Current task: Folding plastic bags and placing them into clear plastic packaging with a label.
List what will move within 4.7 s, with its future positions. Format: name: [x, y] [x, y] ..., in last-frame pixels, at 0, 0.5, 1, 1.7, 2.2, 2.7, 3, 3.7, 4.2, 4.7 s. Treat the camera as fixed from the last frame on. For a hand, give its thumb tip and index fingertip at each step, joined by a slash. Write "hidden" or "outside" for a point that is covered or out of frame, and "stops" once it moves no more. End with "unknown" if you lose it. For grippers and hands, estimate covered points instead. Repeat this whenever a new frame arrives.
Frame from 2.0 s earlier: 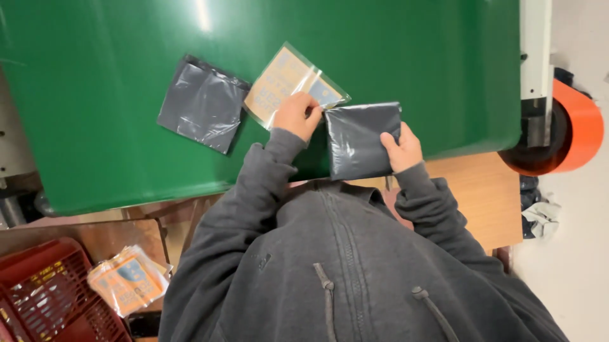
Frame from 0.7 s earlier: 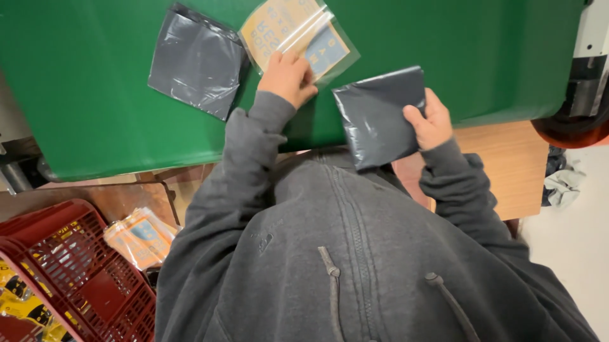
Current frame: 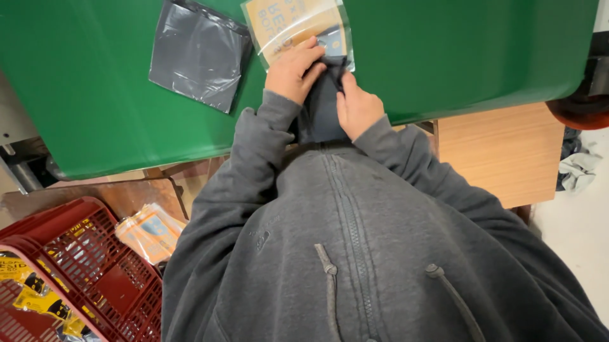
folded black plastic bag: [324, 101] [318, 107] [328, 108] [325, 112] [324, 119] [314, 77] [336, 78] hidden hidden [386, 86]
folded black plastic bag: [200, 54] [200, 54] [200, 54] [200, 54] [200, 54] [200, 54] [222, 57] [293, 69] [314, 72] [308, 124]
clear package with yellow label: [299, 28] [296, 33] [305, 43] [313, 64] [316, 103] [306, 77] [332, 81] hidden hidden [384, 88]
clear package with yellow label: hidden hidden hidden hidden hidden hidden hidden [130, 266] [147, 242] [195, 71]
left hand: [321, 68]/[320, 50] [312, 68]/[315, 58] [326, 86]/[322, 82] [281, 99]/[280, 100] [297, 157]/[293, 160] [254, 149]/[251, 144] [183, 51]/[146, 29] [157, 259]/[156, 265] [127, 265]/[128, 260] [234, 101]/[230, 102]
right hand: [341, 99]/[345, 74] [335, 96]/[334, 80] [332, 84]/[348, 74] [348, 87]/[357, 88] [360, 137]/[370, 138] [391, 47]/[406, 60] [366, 65]/[362, 60] [298, 74]/[293, 63] [316, 75]/[312, 63] [314, 116]/[315, 103]

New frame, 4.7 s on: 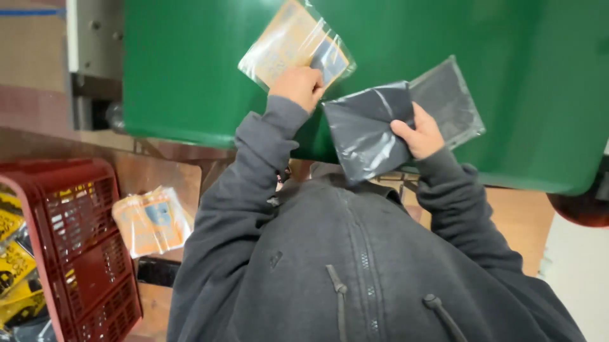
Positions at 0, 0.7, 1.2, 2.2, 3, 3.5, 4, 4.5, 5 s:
folded black plastic bag: [445, 105] [445, 105] [445, 105] [445, 105] [445, 105] [445, 105] [424, 154] [481, 76] [394, 32]
folded black plastic bag: [371, 131] [381, 120] [348, 124] [379, 126] [346, 129] [336, 132] [325, 124] [346, 161] [339, 172]
clear package with yellow label: [445, 103] [445, 103] [445, 103] [445, 103] [445, 103] [445, 103] [430, 155] [467, 111] [426, 68]
clear package with yellow label: [296, 51] [319, 58] [318, 54] [327, 52] [341, 55] [339, 91] [336, 122] [363, 154] [347, 151]
left hand: [319, 88]/[315, 88] [336, 89]/[335, 89] [352, 97]/[354, 70] [336, 89]/[334, 87] [345, 110]/[332, 100] [308, 139]/[298, 143] [308, 168]/[302, 172] [327, 139]/[320, 143] [316, 168]/[309, 176]
right hand: [390, 122]/[394, 111] [409, 123]/[415, 103] [368, 124]/[377, 96] [406, 128]/[414, 107] [381, 107]/[385, 110] [377, 135]/[383, 139] [442, 175]/[445, 157] [503, 98]/[503, 89] [431, 53]/[443, 61]

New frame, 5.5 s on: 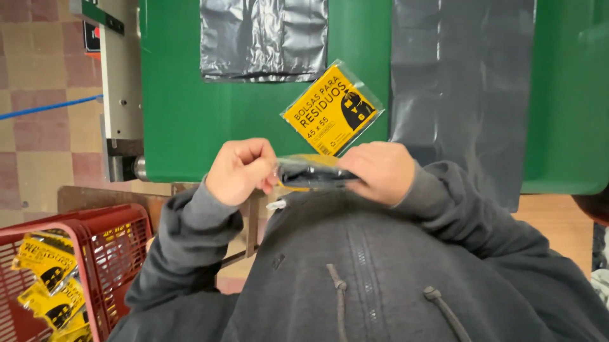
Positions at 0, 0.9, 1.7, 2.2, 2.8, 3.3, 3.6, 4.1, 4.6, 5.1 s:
folded black plastic bag: [314, 176] [350, 199] hidden hidden hidden hidden hidden hidden hidden hidden
clear package with yellow label: [332, 111] [332, 111] [332, 111] [298, 164] [114, 338] outside hidden hidden hidden hidden
clear package with yellow label: [314, 173] [348, 197] [320, 119] [338, 149] [242, 219] outside [10, 287] hidden hidden hidden
black plastic bag: [264, 38] [264, 38] [264, 38] [264, 38] [264, 38] [264, 38] [264, 38] outside [311, 75] [310, 105]
left hand: [270, 166]/[272, 174] [328, 246]/[310, 236] [357, 129]/[336, 93] [341, 126]/[319, 108] [211, 259]/[188, 237] outside outside [236, 182]/[220, 150] [265, 171]/[265, 163] [251, 71]/[243, 70]
right hand: [339, 185]/[335, 160] [376, 193]/[377, 192] [371, 124]/[368, 120] [341, 137]/[353, 120] [242, 213]/[247, 208] [148, 281]/[136, 278] [268, 190]/[272, 189] [325, 88]/[342, 85] [364, 148]/[375, 126] [358, 59]/[367, 56]

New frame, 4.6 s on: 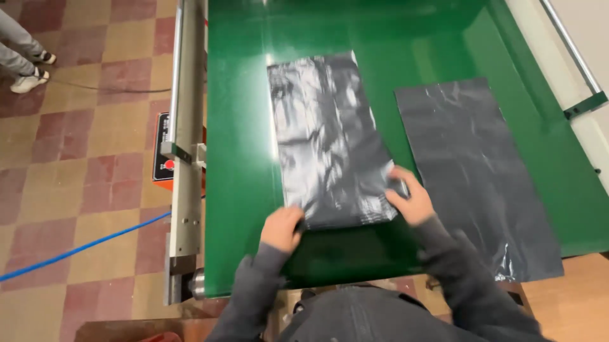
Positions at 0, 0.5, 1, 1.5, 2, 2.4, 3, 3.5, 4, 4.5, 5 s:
black plastic bag: [330, 143] [329, 171] [329, 168] [333, 181] [338, 178] [346, 192] [342, 216] [289, 223] stops
black plastic bag: [476, 179] [476, 179] [476, 179] [476, 179] [476, 179] [476, 179] [476, 179] [428, 182] [398, 151] [401, 155] [409, 164]
left hand: [299, 226]/[298, 218] [281, 146]/[274, 146] [325, 161]/[332, 155] [291, 182]/[286, 174] [337, 211]/[319, 181] [333, 238]/[327, 236] [358, 223]/[344, 210] [443, 273]/[444, 265] [371, 133]/[363, 133] [404, 137]/[387, 123] [357, 153]/[360, 151]
right hand: [384, 192]/[390, 173] [365, 127]/[372, 125] [344, 119]/[344, 108] [387, 189]/[383, 181] [350, 170]/[361, 141] [345, 238]/[338, 218] [421, 279]/[424, 261] [524, 284]/[510, 263] [443, 98]/[444, 94] [435, 106]/[437, 94] [479, 167]/[472, 163]

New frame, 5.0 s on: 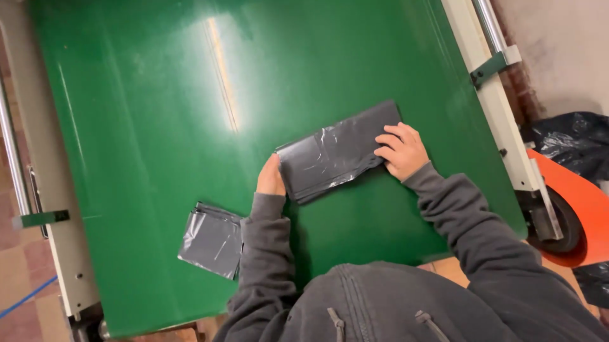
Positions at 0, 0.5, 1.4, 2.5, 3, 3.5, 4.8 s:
black plastic bag: [339, 152] [346, 146] [376, 173] hidden [445, 153] [394, 224] [345, 243]
clear package with yellow label: hidden hidden hidden outside outside [308, 203] [297, 203]
left hand: [271, 154]/[276, 150] [334, 188]/[310, 154] [334, 174]/[326, 178] outside outside [335, 218]/[329, 218] [331, 217]/[330, 213]
right hand: [385, 153]/[377, 150] [341, 155]/[349, 118] [385, 193]/[378, 187] unknown

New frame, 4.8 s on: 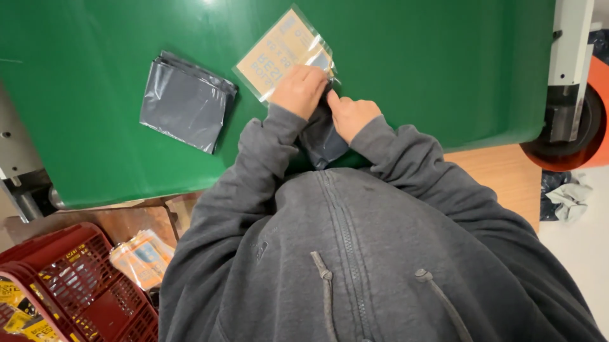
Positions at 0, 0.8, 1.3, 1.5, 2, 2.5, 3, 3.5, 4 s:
black plastic bag: [188, 103] [188, 103] [188, 103] [188, 103] [188, 103] [188, 103] [188, 103] [188, 103] [305, 62]
black plastic bag: [324, 131] [314, 130] [307, 135] [311, 143] [327, 133] [296, 152] [199, 227] hidden hidden
clear package with yellow label: [285, 57] [274, 63] [276, 83] [296, 119] [322, 117] [289, 142] [197, 225] [197, 272] outside
left hand: [326, 83]/[325, 78] [270, 119]/[263, 127] [276, 146]/[272, 150] [294, 172]/[289, 176] [295, 189]/[286, 185] [246, 174]/[238, 168] [185, 281]/[156, 259] [191, 270]/[177, 273] outside
right hand: [336, 110]/[331, 93] [334, 87]/[332, 92] [335, 104]/[342, 102] [346, 120]/[355, 118] [375, 142]/[381, 148] [335, 114]/[336, 120] [254, 192]/[257, 201] [192, 246]/[185, 252] [318, 64]/[330, 53]

